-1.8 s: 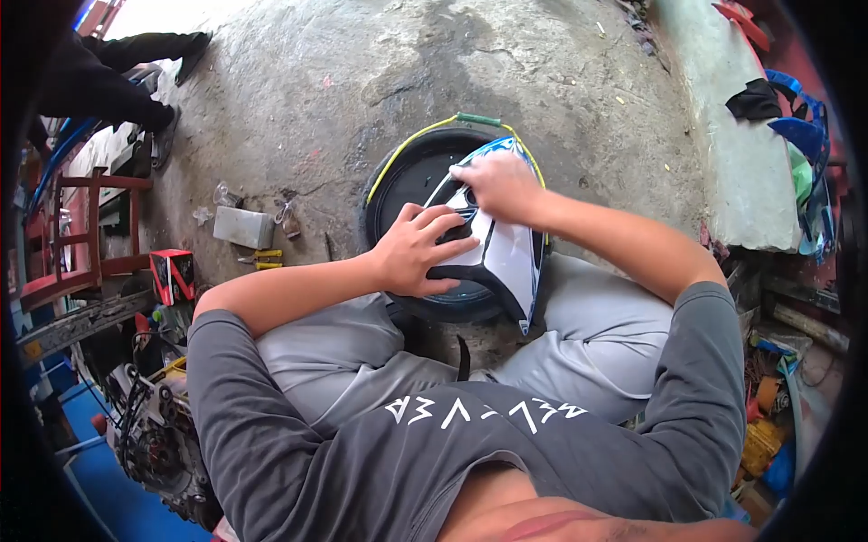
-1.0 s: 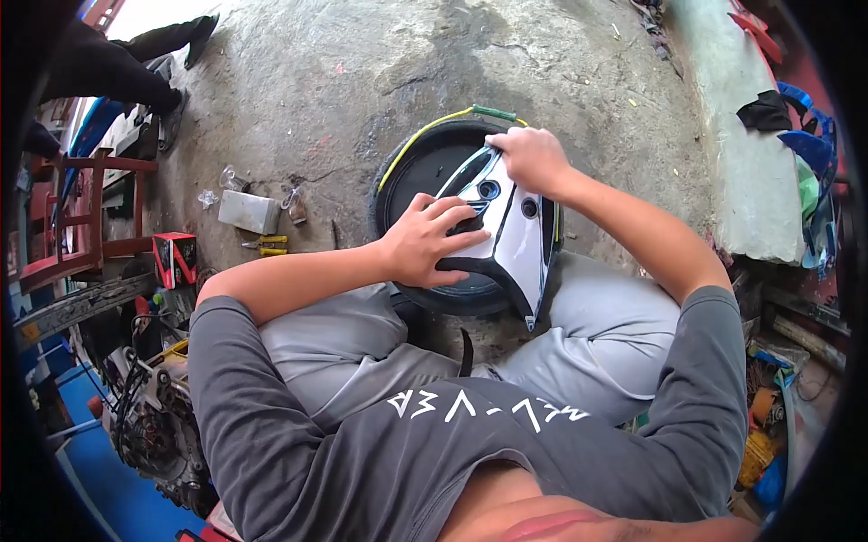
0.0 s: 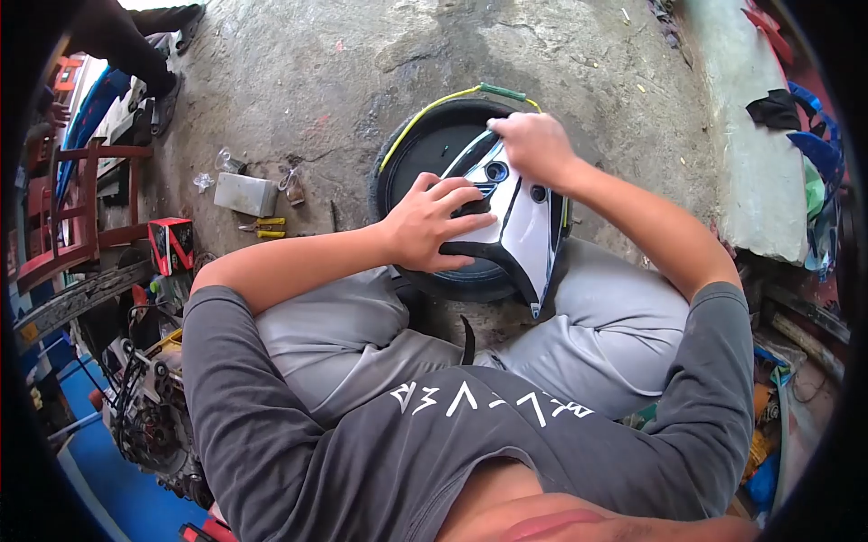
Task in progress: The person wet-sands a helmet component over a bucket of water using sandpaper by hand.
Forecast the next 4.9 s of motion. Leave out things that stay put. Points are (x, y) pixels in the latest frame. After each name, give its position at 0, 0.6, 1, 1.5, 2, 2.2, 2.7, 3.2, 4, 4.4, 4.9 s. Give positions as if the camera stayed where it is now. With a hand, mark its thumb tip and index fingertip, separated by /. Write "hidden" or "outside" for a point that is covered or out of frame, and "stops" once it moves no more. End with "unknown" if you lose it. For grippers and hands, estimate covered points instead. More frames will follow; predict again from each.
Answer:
small piece of sandpaper: (494, 130) (493, 130) (491, 132) (492, 131) (493, 130) (478, 145) (488, 135) (490, 130) (475, 145) (476, 141) (493, 126)
right hand: (508, 136)/(494, 125) (506, 136)/(493, 128) (504, 142)/(492, 131) (506, 141)/(495, 132) (501, 138)/(491, 126) (495, 157)/(480, 148) (501, 145)/(496, 137) (504, 143)/(493, 128) (491, 157)/(476, 143) (497, 155)/(479, 141) (504, 136)/(493, 128)

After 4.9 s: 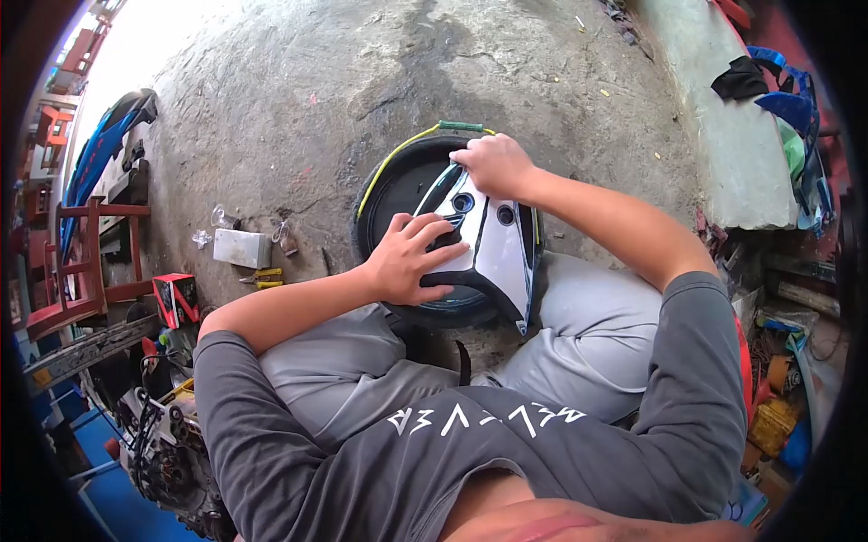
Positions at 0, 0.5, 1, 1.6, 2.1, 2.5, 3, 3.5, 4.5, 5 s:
small piece of sandpaper: (456, 160) (440, 178) (455, 161) (456, 161) (455, 162) (441, 177) (454, 163) (454, 165) (465, 155) (440, 177)
right hand: (467, 168)/(456, 162) (459, 185)/(442, 176) (466, 172)/(457, 167) (470, 167)/(458, 161) (470, 170)/(459, 163) (461, 185)/(445, 175) (467, 168)/(457, 165) (468, 172)/(453, 162) (475, 165)/(462, 151) (459, 188)/(447, 177)

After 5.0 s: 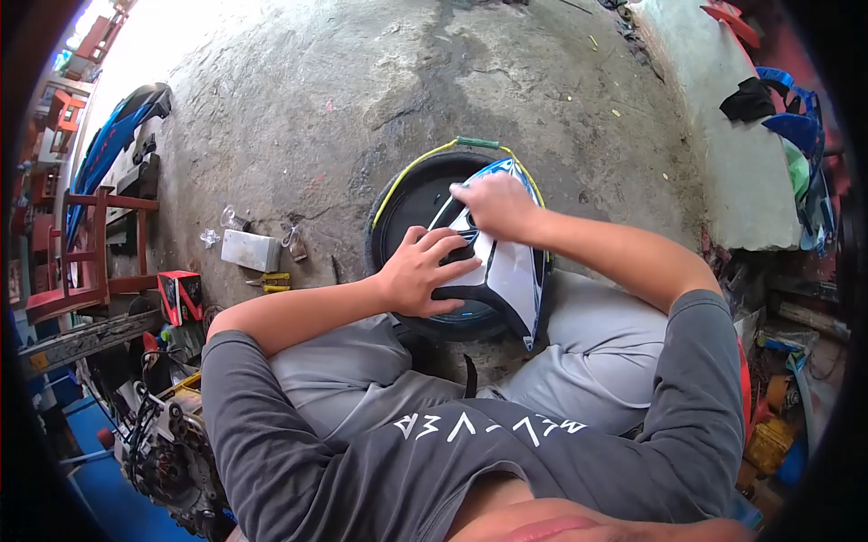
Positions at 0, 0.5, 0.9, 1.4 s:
small piece of sandpaper: (456, 192) (462, 188) (470, 181) (477, 173)
right hand: (474, 204)/(462, 192) (480, 198)/(464, 187) (488, 193)/(469, 179) (491, 184)/(474, 170)

